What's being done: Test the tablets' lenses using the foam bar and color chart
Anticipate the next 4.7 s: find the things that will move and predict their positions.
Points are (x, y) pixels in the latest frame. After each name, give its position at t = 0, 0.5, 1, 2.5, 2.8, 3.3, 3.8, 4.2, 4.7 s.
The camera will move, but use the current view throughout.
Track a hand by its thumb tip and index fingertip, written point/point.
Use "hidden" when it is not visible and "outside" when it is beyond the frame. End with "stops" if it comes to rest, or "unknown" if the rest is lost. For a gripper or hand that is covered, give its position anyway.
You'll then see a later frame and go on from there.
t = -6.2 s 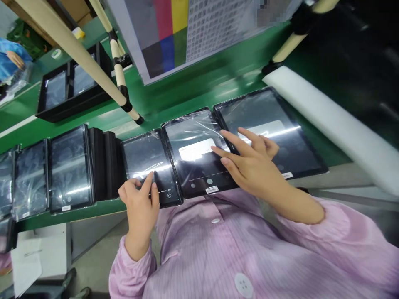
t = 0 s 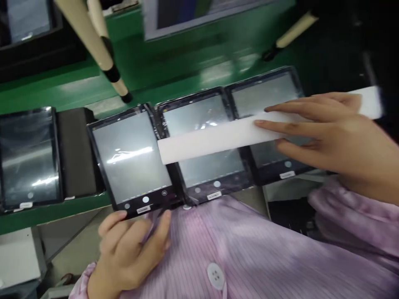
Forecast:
white foam bar: (269, 127) (348, 131) (388, 158) (319, 111) (318, 117) stops
black tablet in plastic film: (131, 159) (131, 159) (131, 159) (131, 159) (131, 159) (131, 159) (135, 164) (131, 175) (233, 78)
left hand: (160, 228)/(167, 219) (233, 208)/(234, 189) (299, 197)/(306, 180) (248, 208)/(246, 185) (212, 220)/(218, 200) (168, 216)/(162, 196) (97, 205)/(98, 189) (80, 229)/(75, 197) (187, 225)/(150, 177)
right hand: (278, 136)/(259, 127) (363, 138)/(341, 126) outside (344, 123)/(335, 109) (324, 154)/(316, 123) unknown

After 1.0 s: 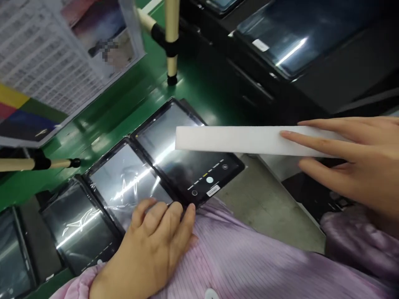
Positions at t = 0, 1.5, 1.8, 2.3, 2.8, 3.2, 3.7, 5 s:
white foam bar: (290, 141) (220, 119) (223, 123) stops
black tablet in plastic film: (78, 228) (78, 228) (78, 228) (78, 228) (89, 226) (69, 251) (31, 215) (60, 247)
black tablet in plastic film: (186, 154) (186, 154) (185, 151) (190, 145) (194, 141) stops
left hand: (189, 229)/(195, 208) (176, 242)/(171, 219) (148, 267)/(146, 245) (119, 272)/(112, 252) (53, 285)/(62, 263) outside/(17, 294) outside/(5, 292) outside/(20, 263)
right hand: (299, 150)/(292, 135) (229, 131)/(225, 117) (221, 167)/(212, 137) unknown

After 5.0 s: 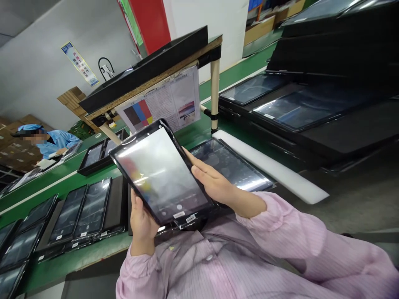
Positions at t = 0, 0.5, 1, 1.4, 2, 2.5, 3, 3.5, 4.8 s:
black tablet in plastic film: (159, 173) (144, 188) (140, 204) (147, 203) (140, 204) (135, 206) stops
black tablet in plastic film: (196, 223) (196, 223) (196, 223) (196, 223) (196, 223) (161, 191) (152, 173) (163, 149) (180, 166)
left hand: (137, 193)/(135, 181) (123, 212)/(120, 199) (119, 219)/(119, 210) (126, 219)/(125, 211) (116, 207)/(119, 202) (162, 221)/(179, 222) (153, 214)/(154, 196) (179, 189)/(144, 177) (145, 194)/(143, 181)
right hand: (190, 164)/(177, 149) (160, 172)/(154, 144) (147, 167)/(148, 174) (149, 160)/(155, 172) (172, 153)/(180, 155) (162, 146)/(173, 152) (187, 154)/(180, 141) (203, 147)/(188, 135) (199, 153)/(185, 127)

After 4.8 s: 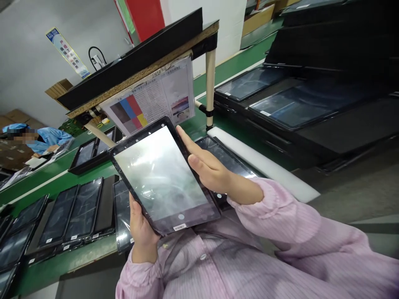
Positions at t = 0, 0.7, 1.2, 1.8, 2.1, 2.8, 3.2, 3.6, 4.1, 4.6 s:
black tablet in plastic film: (163, 177) (146, 164) (150, 160) (148, 159) (152, 176) (169, 189) (166, 180) stops
black tablet in plastic film: (228, 164) (228, 164) (228, 164) (228, 164) (228, 164) (219, 171) (224, 169) (234, 177) (172, 159) (158, 156)
left hand: (133, 198)/(131, 184) (127, 197)/(125, 182) (175, 197)/(128, 184) (178, 200)/(126, 185) (128, 194)/(120, 181) (144, 185)/(140, 178) (158, 190)/(147, 177) (213, 212)/(223, 206) (154, 210)/(146, 190) (173, 195)/(130, 184)
right hand: (188, 158)/(175, 128) (184, 136)/(168, 141) (185, 139)/(167, 139) (185, 138)/(166, 136) (184, 152)/(165, 126) (208, 137)/(210, 138) (217, 125)/(216, 133) (232, 131)/(236, 128) (210, 134)/(188, 122) (189, 141)/(171, 142)

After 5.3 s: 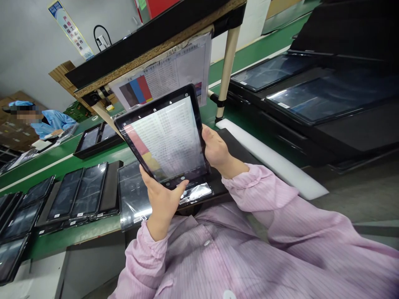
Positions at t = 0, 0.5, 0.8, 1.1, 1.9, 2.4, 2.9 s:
black tablet in plastic film: (164, 141) (165, 148) (182, 153) (222, 154) stops
left hand: (184, 179)/(138, 165) (143, 179)/(136, 165) (155, 177)/(148, 164) (192, 164)/(185, 153) (169, 175)/(170, 167) (129, 192)/(130, 186) (137, 194)/(140, 187)
right hand: (204, 123)/(181, 123) (219, 129)/(194, 108) (235, 128)/(214, 95) (272, 99)/(236, 101) (223, 152)/(213, 151) (206, 165)/(193, 159) (191, 169)/(187, 170)

